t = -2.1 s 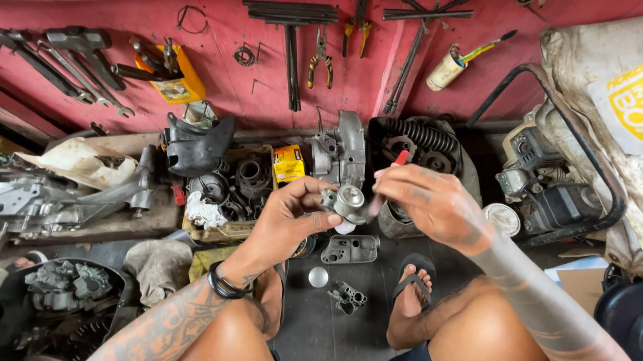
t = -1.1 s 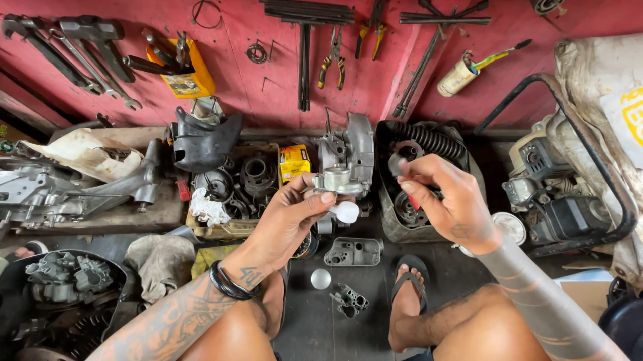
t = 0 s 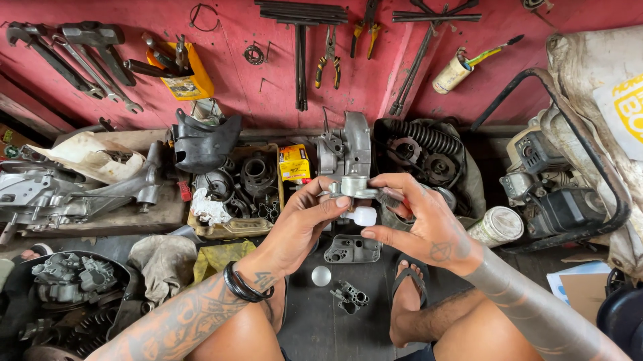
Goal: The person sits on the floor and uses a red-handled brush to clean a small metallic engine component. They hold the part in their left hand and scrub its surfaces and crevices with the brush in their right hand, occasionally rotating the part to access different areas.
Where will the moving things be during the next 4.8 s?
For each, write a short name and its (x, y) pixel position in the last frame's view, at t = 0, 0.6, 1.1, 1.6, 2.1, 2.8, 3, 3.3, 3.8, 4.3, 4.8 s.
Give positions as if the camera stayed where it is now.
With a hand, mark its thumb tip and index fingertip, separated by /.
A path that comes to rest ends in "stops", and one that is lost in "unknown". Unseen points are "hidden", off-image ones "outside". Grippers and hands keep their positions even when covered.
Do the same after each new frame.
small metal carburetor part with white float: (354, 194) (357, 195) (363, 200) (365, 203) (365, 203) (357, 196) stops
red-handled brush: (400, 201) (397, 206) (406, 210) (404, 214) (403, 214) (400, 201) (398, 202) (396, 201) (399, 201) (403, 202) (401, 206)
left hand: (346, 198)/(344, 196) (351, 200)/(353, 189) (356, 204)/(358, 192) (357, 208)/(360, 198) (357, 209)/(359, 200) (354, 212)/(344, 188) stops
right hand: (363, 233)/(372, 184) (369, 235)/(376, 185) (372, 234)/(379, 191) (374, 241)/(382, 196) (371, 251)/(382, 197) (359, 225)/(365, 210) (354, 226)/(374, 224) (356, 223)/(374, 222) (359, 220)/(376, 216) (359, 221)/(376, 216) (354, 223)/(370, 220)

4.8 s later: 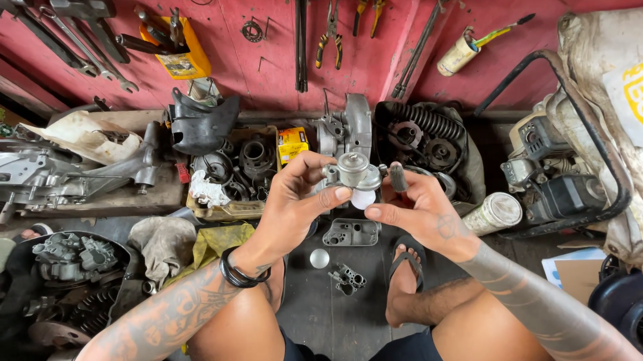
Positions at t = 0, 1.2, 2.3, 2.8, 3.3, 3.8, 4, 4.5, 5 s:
small metal carburetor part with white float: (355, 175) (361, 195) (361, 197) (349, 195) (351, 194) (366, 190) (353, 188) (355, 185) (367, 169)
red-handled brush: (402, 189) (429, 184) (430, 161) (402, 169) (405, 173) (417, 163) (405, 176) (414, 156) (413, 151)
left hand: (351, 191)/(341, 171) (367, 205)/(361, 183) (366, 209)/(361, 187) (355, 206)/(349, 186) (354, 206)/(350, 187) (369, 204)/(363, 185) (357, 202)/(347, 185) (357, 199)/(352, 175) (366, 180)/(357, 164)
right hand: (354, 205)/(370, 202) (400, 192)/(392, 182) (426, 161)/(412, 154) (400, 174)/(396, 168) (407, 176)/(395, 170) (424, 168)/(415, 155) (407, 182)/(398, 171) (410, 158)/(404, 152) (416, 151)/(408, 148)

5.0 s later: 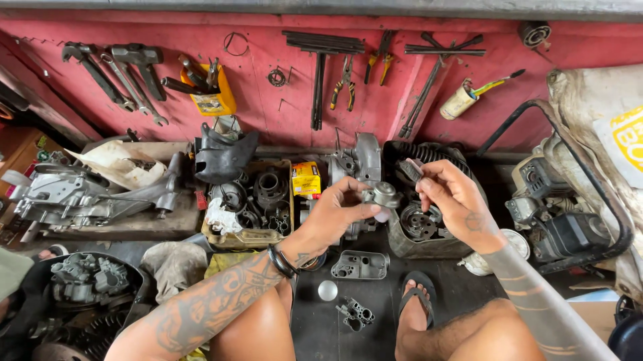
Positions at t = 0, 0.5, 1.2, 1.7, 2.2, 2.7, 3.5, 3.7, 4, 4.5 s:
small metal carburetor part with white float: (380, 198) (375, 195) (380, 205) (381, 210) (378, 209) (375, 216) (370, 215) (367, 216) (366, 214) (370, 212)
red-handled brush: (422, 183) (402, 186) (418, 190) (420, 201) (429, 197) (419, 212) (420, 196) (411, 200) (408, 203) (423, 201)
left hand: (379, 207)/(371, 193) (376, 204)/(375, 182) (379, 212)/(379, 189) (384, 220)/(387, 194) (383, 223)/(386, 193) (378, 228)/(382, 200) (371, 226)/(374, 197) (372, 228)/(377, 200) (373, 225)/(379, 199) (376, 225)/(383, 197)
right hand: (424, 182)/(416, 180) (402, 187)/(391, 181) (414, 190)/(407, 183) (408, 205)/(399, 200) (420, 200)/(411, 195) (411, 214)/(398, 211) (416, 198)/(406, 193) (409, 203)/(395, 196) (407, 206)/(394, 202) (417, 203)/(404, 195)

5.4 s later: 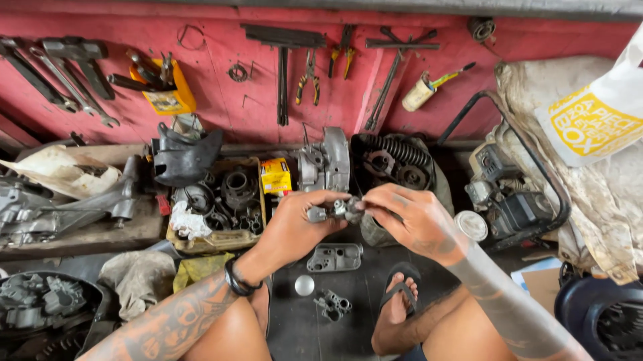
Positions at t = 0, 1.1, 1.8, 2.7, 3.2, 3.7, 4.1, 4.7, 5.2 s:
red-handled brush: (380, 205) (372, 202) (382, 187) (380, 195) (380, 193) (390, 187) (385, 195) (384, 192) (384, 200)
left hand: (348, 223)/(353, 196) (340, 212)/(345, 186) (342, 215)/(344, 189) (346, 217)/(347, 192) stops
right hand: (369, 208)/(360, 203) (362, 204)/(353, 201) (375, 189)/(368, 186) (372, 200)/(363, 197) (380, 196)/(368, 193) (387, 195)/(382, 187) (382, 204)/(375, 195) (384, 199)/(376, 191) (378, 205)/(368, 201)

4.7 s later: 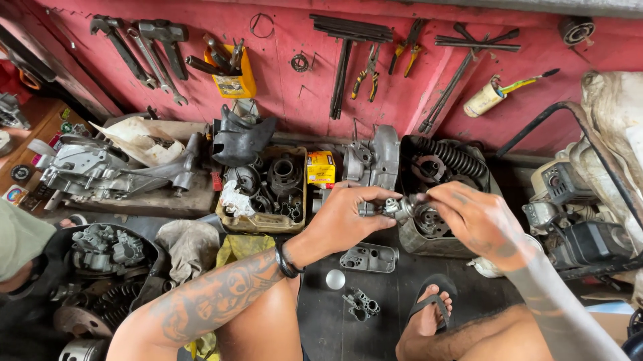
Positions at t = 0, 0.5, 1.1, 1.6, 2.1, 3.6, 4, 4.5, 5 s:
red-handled brush: (438, 198) (438, 206) (439, 207) (449, 194) (442, 196) (442, 203) (432, 202) (431, 207) (448, 208)
right hand: (437, 205)/(429, 196) (430, 210)/(421, 205) (433, 218)/(429, 205) (439, 204)/(437, 195) (438, 198)/(429, 194) (436, 212)/(426, 203) (427, 209)/(419, 201) (423, 215)/(417, 207) (436, 217)/(437, 208)

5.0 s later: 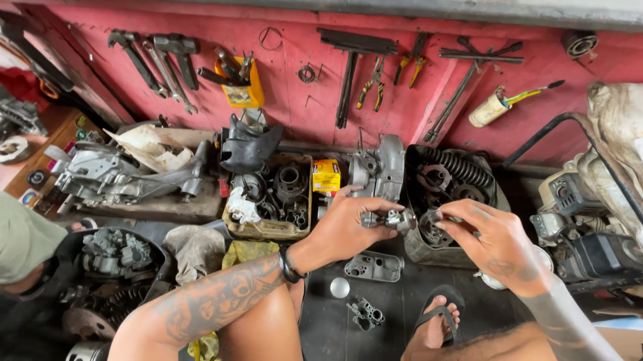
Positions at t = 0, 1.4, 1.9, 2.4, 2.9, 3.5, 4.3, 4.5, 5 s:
red-handled brush: (454, 217) (448, 218) (449, 219) (444, 217) (439, 222) (448, 224) (441, 262) (443, 252) (448, 229)
right hand: (442, 226)/(442, 217) (439, 218)/(433, 212) (441, 220)/(430, 214) (440, 218)/(429, 210) (431, 222)/(422, 218) (438, 225)/(430, 220) (429, 248)/(425, 242) (435, 240)/(431, 235) (443, 222)/(447, 215)

